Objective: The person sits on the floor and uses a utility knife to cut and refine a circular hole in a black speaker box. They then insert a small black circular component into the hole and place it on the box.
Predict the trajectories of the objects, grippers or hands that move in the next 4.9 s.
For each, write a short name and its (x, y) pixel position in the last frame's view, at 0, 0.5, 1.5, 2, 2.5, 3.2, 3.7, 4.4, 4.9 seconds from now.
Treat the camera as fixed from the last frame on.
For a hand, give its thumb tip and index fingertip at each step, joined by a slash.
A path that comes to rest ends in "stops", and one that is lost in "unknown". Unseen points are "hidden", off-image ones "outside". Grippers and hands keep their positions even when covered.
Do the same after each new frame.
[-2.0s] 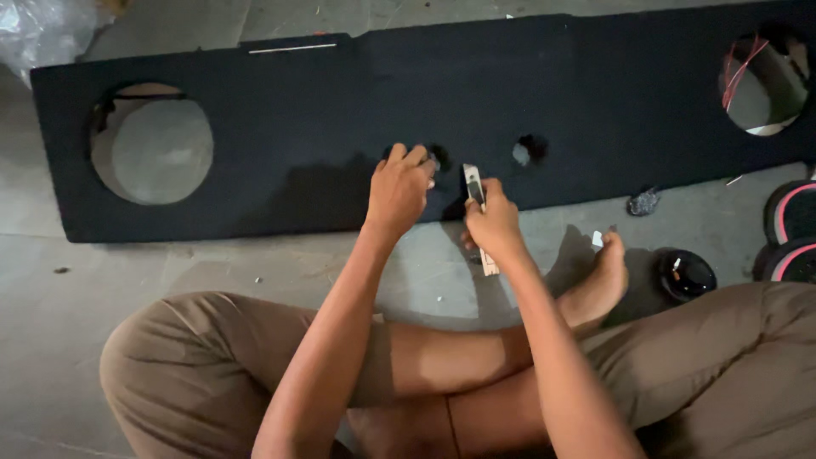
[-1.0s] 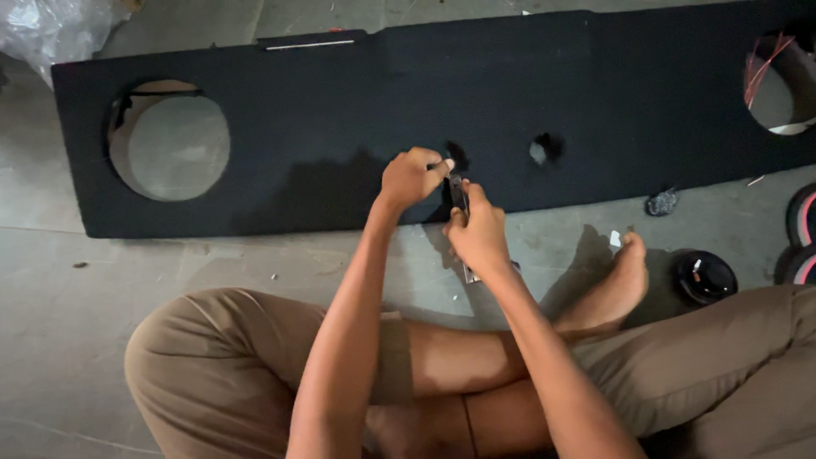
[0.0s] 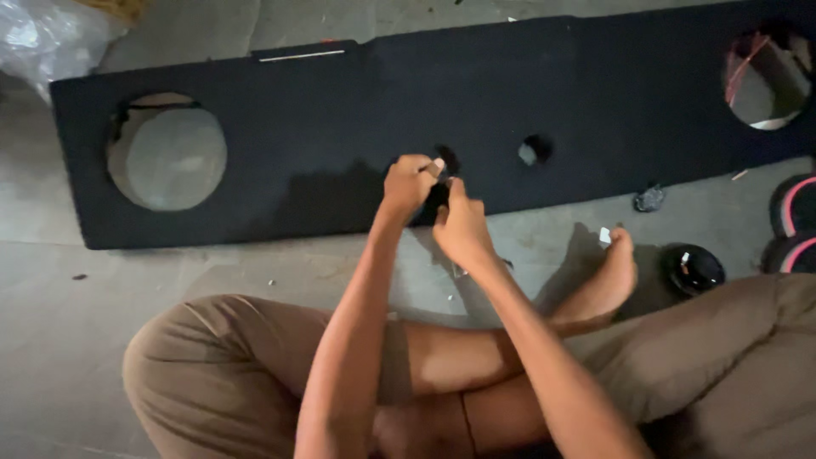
silver utility knife: (444, 199) (447, 209) (523, 184) (480, 131) (486, 144) (473, 140) (455, 169) (447, 170) (443, 168)
left hand: (438, 161)/(433, 173) (429, 142)/(427, 166) (446, 184)/(436, 144) (449, 174)/(414, 117) (440, 154)/(426, 152) (429, 163)/(420, 163) (424, 161)/(418, 166) stops
right hand: (445, 209)/(448, 188) (444, 213)/(446, 198) (512, 188)/(520, 181) (456, 170)/(491, 117) (463, 161)/(489, 130) (470, 148)/(473, 139) (456, 174)/(453, 154) (452, 178)/(450, 161) (450, 178)/(446, 158)

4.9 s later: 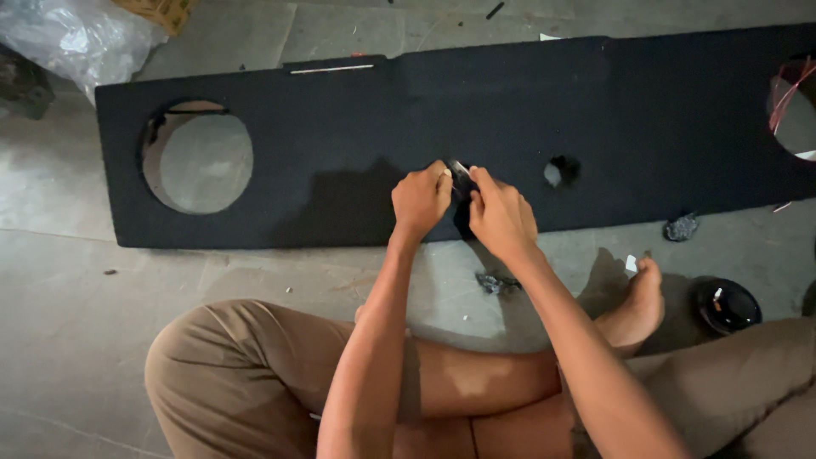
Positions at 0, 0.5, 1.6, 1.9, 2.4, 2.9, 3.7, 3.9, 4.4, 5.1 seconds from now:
silver utility knife: (467, 182) (462, 181) (463, 181) (462, 183) (465, 186) (463, 182) (462, 183) (468, 185) (508, 169) (466, 180)
right hand: (473, 193)/(471, 172) (472, 194)/(468, 175) (472, 193)/(468, 175) (471, 194)/(467, 175) (472, 193)/(470, 176) (472, 193)/(470, 176) (472, 198)/(465, 181) (481, 197)/(475, 180) (507, 174)/(509, 158) (468, 187)/(459, 166)

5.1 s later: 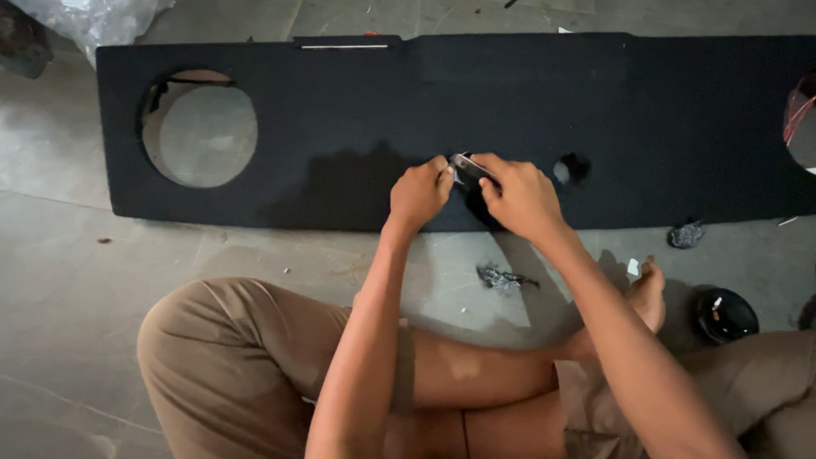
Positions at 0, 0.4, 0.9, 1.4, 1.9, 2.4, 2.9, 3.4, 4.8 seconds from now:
silver utility knife: (481, 173) (473, 170) (467, 167) (464, 176) (465, 175) (503, 173) (483, 180) (468, 176) (467, 182)
left hand: (450, 169)/(444, 174) (448, 168)/(444, 175) (450, 170)/(446, 172) (446, 178)/(441, 182) (449, 188)/(446, 186) (458, 188)/(441, 181) (447, 186)/(446, 183) (447, 184)/(445, 182) (450, 193)/(448, 197)
right hand: (483, 180)/(475, 158) (482, 182)/(470, 160) (481, 182)/(471, 162) (476, 188)/(467, 171) (481, 189)/(471, 174) (503, 178)/(508, 165) (484, 188)/(479, 170) (479, 188)/(473, 173) (481, 194)/(476, 184)

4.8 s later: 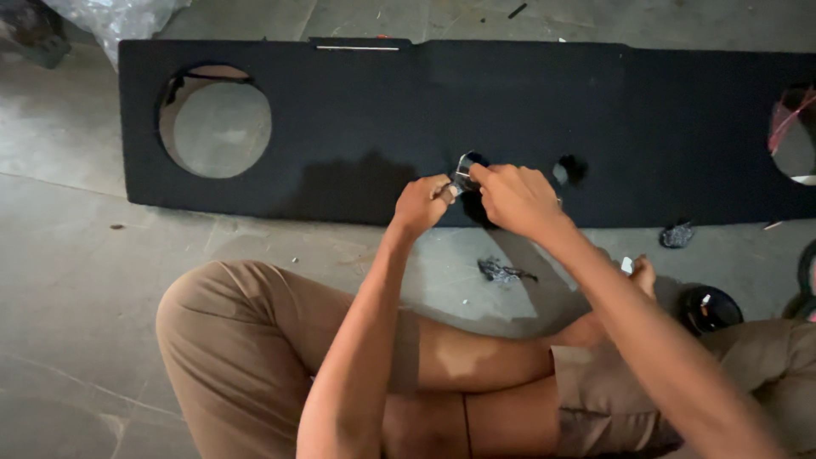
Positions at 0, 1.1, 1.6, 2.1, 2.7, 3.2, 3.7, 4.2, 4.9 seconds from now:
silver utility knife: (471, 179) (486, 179) (489, 178) (477, 181) (471, 182) stops
black fabric strip: (453, 189) (456, 188) (458, 187) (459, 191) (456, 195) (459, 197) (459, 197) (464, 203) (462, 204)
left hand: (454, 191)/(451, 195) (455, 195)/(451, 197) (464, 190)/(458, 189) (461, 194)/(458, 199) (461, 196)/(459, 201) (462, 198)/(458, 202) (465, 200)/(459, 208) (463, 204)/(463, 207) (465, 209)/(464, 211)
right hand: (484, 190)/(479, 181) (499, 190)/(498, 178) (498, 186)/(497, 173) (491, 193)/(488, 184) (492, 198)/(485, 187) (497, 198)/(479, 183) (500, 203)/(487, 190) (492, 203)/(475, 186) (497, 208)/(480, 191)

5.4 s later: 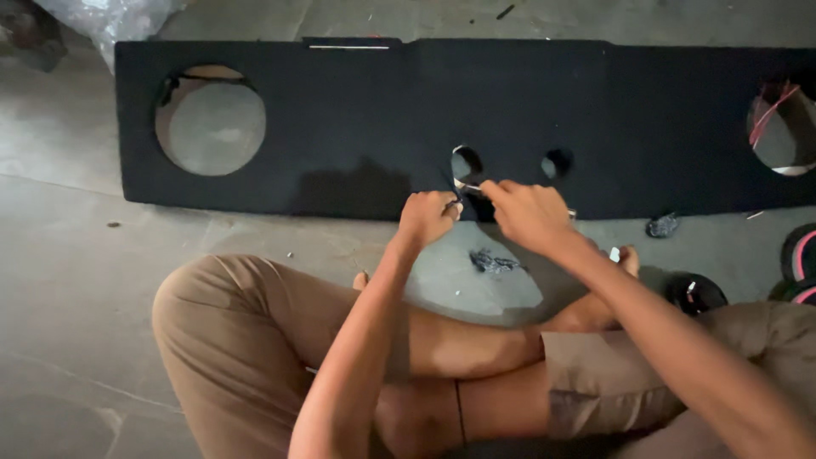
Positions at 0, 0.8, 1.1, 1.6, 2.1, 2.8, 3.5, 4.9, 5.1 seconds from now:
silver utility knife: (476, 189) (468, 183) (460, 182) (466, 183) (461, 187) (469, 190) (475, 191) (480, 193) (487, 198)
black fabric strip: (455, 199) (455, 200) (455, 200) (457, 202) (459, 205) (459, 205) (462, 207) (465, 214) (465, 215)
left hand: (458, 206)/(454, 210) (456, 201)/(458, 201) (456, 203)/(458, 202) (457, 212)/(462, 207) (457, 208)/(462, 205) (459, 209)/(461, 209) (460, 216)/(465, 211) (463, 216)/(466, 217) (461, 220)/(467, 221)
right hand: (498, 206)/(487, 190) (487, 201)/(483, 187) (482, 201)/(476, 189) (491, 209)/(476, 190) (485, 206)/(471, 188) (494, 214)/(483, 200) (491, 216)/(485, 202) (497, 219)/(484, 204) (498, 220)/(487, 205)

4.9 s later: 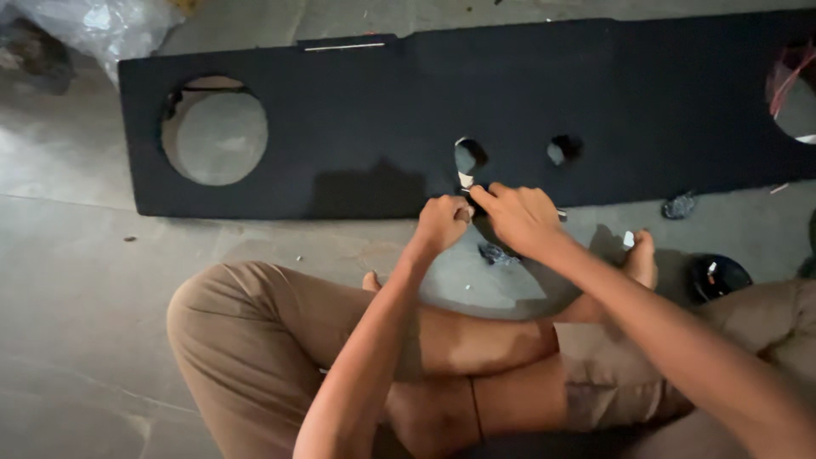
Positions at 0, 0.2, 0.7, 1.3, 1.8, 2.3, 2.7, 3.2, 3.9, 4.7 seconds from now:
silver utility knife: (469, 190) (477, 195) (529, 201) (570, 224) stops
black fabric strip: (464, 208) (463, 209) (446, 184) (466, 168) (463, 170) (460, 183) (462, 185) (476, 195) (512, 263) (513, 304)
left hand: (462, 210)/(465, 211) (460, 214)/(466, 215) (439, 176)/(430, 187) (456, 153)/(455, 147) (457, 169)/(433, 117) (459, 178)/(438, 122) (455, 182)/(442, 127) (489, 185)/(457, 133) (466, 189)/(467, 159) (464, 173)/(456, 168)
right hand: (495, 212)/(480, 197) (495, 214)/(483, 198) (542, 210)/(544, 194) (468, 165)/(470, 170) (464, 161)/(464, 175) (454, 186)/(452, 190) (454, 190)/(454, 204) (469, 201)/(465, 203) (509, 264)/(514, 270) (464, 182)/(469, 169)

